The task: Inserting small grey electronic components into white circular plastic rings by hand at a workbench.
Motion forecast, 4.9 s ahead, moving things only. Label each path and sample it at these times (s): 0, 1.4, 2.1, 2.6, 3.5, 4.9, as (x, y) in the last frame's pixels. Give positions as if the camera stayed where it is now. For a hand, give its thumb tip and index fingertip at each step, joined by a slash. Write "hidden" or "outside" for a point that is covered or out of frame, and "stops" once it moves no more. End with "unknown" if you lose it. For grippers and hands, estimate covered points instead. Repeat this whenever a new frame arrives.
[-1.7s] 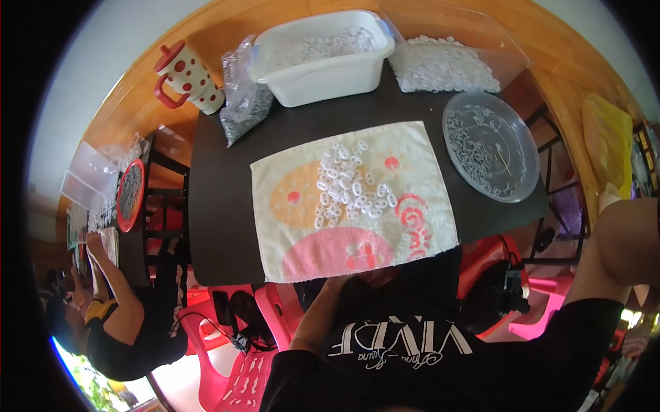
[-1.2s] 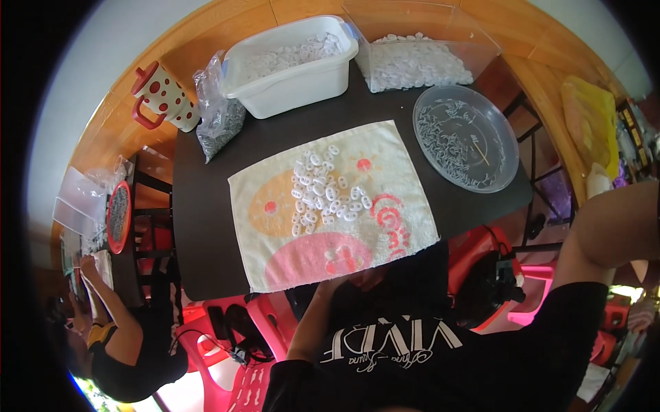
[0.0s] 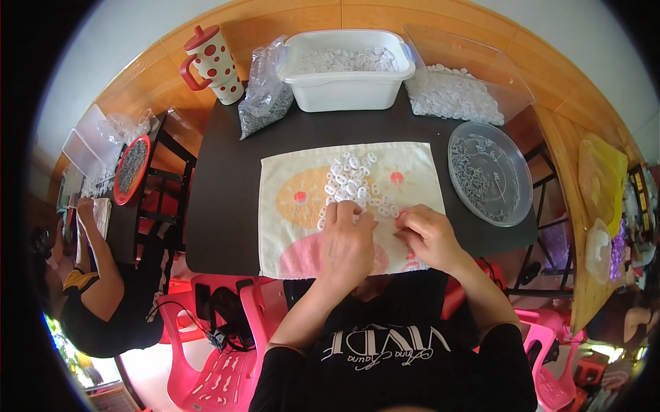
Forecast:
white oval plastic ring: hidden (373, 233) (372, 235) (372, 235) (360, 226) (365, 231)
left hand: (369, 228)/(372, 219) (366, 239)/(371, 228) (365, 241)/(367, 219) (366, 241)/(368, 218) (356, 233)/(358, 216) (358, 237)/(358, 227)
right hand: (403, 234)/(401, 227) (384, 232)/(380, 229) (383, 232)/(380, 223) (382, 232)/(380, 224) (401, 222)/(398, 216) (405, 233)/(392, 224)

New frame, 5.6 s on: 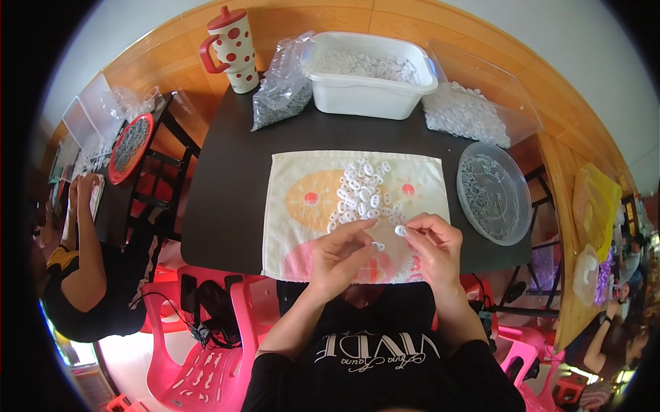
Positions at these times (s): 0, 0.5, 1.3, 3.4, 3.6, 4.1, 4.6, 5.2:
white oval plastic ring: (378, 246) (380, 247) (382, 240) hidden hidden hidden (386, 261) (384, 266)
white oval plastic cap: (401, 231) (381, 234) (382, 238) hidden hidden hidden hidden hidden
left hand: (370, 250)/(372, 224) (371, 252)/(374, 226) (372, 247)/(378, 232) (363, 263)/(367, 260) (361, 263)/(367, 258) (378, 252)/(384, 234) (377, 263)/(391, 249) (373, 269)/(387, 257)
right hand: (407, 233)/(407, 228) (389, 236)/(388, 231) (391, 243)/(391, 238) (381, 276)/(385, 268) (380, 273)/(383, 264) (389, 241)/(388, 242) (392, 258)/(393, 261) (391, 262)/(392, 268)

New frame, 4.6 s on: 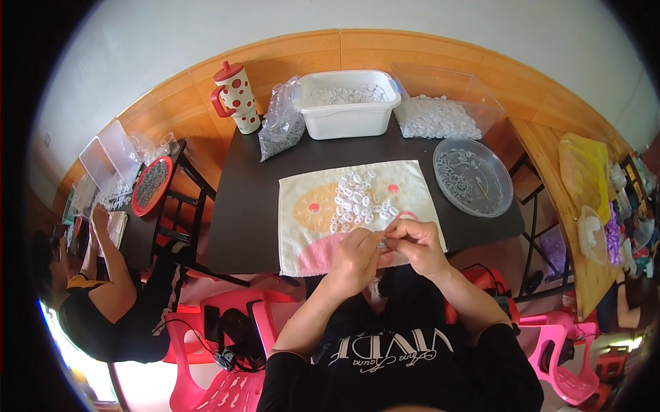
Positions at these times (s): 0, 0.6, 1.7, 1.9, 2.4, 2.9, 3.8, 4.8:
white oval plastic ring: (383, 245) (380, 247) hidden hidden (397, 218) hidden hidden hidden
left hand: (376, 249)/(384, 233) (372, 252)/(380, 237) (369, 253)/(374, 248) (369, 255)/(375, 249) (378, 246)/(380, 233) (376, 252)/(379, 242) (375, 251)/(378, 241) (372, 243)/(373, 231)
right hand: (388, 243)/(388, 244) (386, 243)/(387, 247) (390, 261)/(389, 253) (390, 261)/(389, 253) (404, 213)/(404, 212) (406, 164)/(404, 162) (399, 219)/(391, 210) (398, 211)/(391, 207)

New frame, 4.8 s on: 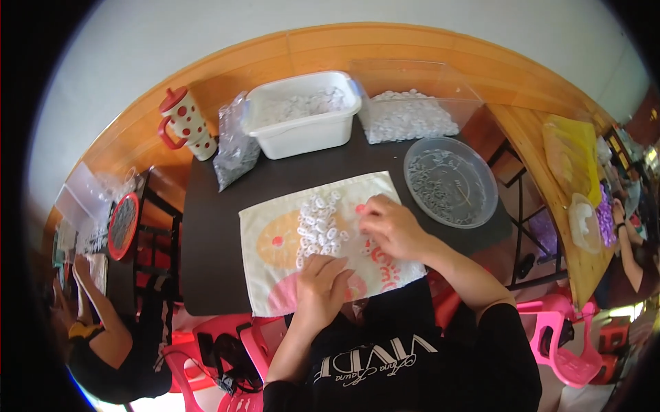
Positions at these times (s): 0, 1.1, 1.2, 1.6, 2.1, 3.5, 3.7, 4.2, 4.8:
left hand: (344, 272)/(343, 260) (345, 268)/(348, 256) (350, 266)/(352, 254) (356, 269)/(358, 257) (354, 269)/(356, 257) (357, 269)/(354, 252) (357, 268)/(354, 249) (351, 266)/(345, 247) (350, 268)/(345, 248)
right hand: (371, 231)/(362, 229) (466, 171)/(460, 167) (467, 171)/(461, 167) (467, 167)/(461, 166) (452, 178)/(450, 177) (363, 256)/(360, 252) (372, 241)/(364, 237) (382, 251)/(374, 247) (387, 263)/(381, 254)

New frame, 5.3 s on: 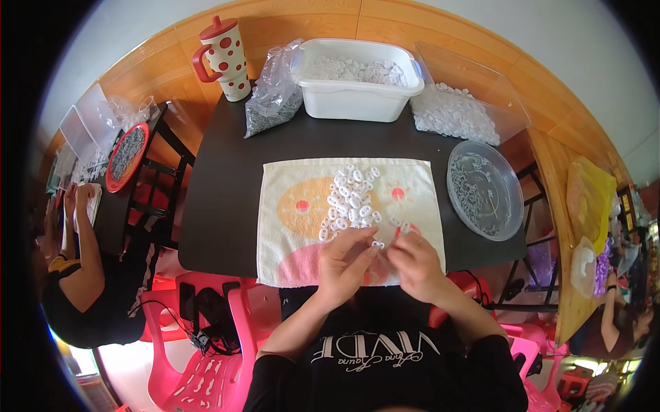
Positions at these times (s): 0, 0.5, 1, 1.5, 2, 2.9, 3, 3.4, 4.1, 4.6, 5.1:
left hand: (372, 251)/(373, 229) (377, 255)/(379, 230) (375, 253)/(378, 231) (378, 254)/(379, 235) (370, 253)/(380, 237) (358, 269)/(368, 258) (357, 267)/(369, 257) (368, 260)/(373, 250) (374, 262)/(377, 255) (372, 252)/(374, 238) (367, 257)/(375, 244)
right hand: (397, 256)/(390, 251) (391, 236)/(385, 228) (389, 242)/(381, 236) (392, 248)/(385, 241) (392, 254)/(382, 247) (385, 279)/(382, 270) (384, 279)/(383, 271) (398, 256)/(395, 254) (383, 219)/(379, 209) (388, 239)/(382, 234) (374, 207)/(359, 197)

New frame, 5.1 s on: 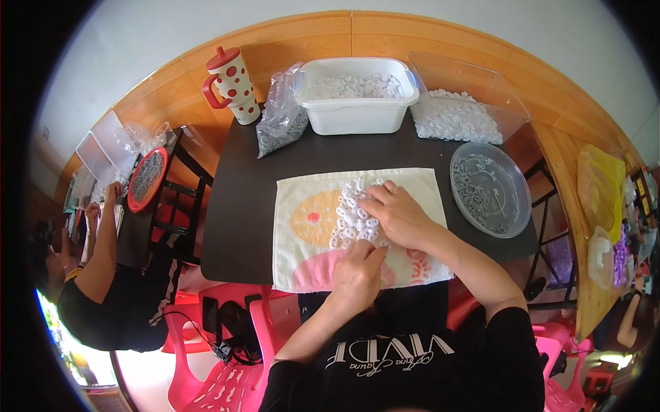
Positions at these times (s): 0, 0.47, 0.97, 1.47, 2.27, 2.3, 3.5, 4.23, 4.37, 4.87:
left hand: (377, 262)/(384, 249) (374, 260)/(380, 246) (373, 258)/(374, 243) (377, 250)/(383, 241) (371, 248)/(374, 231) (370, 248)/(373, 232) (376, 252)/(374, 225) stops
right hand: (382, 215)/(367, 206) (413, 216)/(405, 211) (397, 222)/(396, 218) (454, 210)/(454, 206) (489, 198)/(485, 192) (477, 201)/(473, 196) (384, 240)/(383, 239) (386, 237)/(375, 228) (386, 236)/(376, 229) (382, 241)/(371, 238)

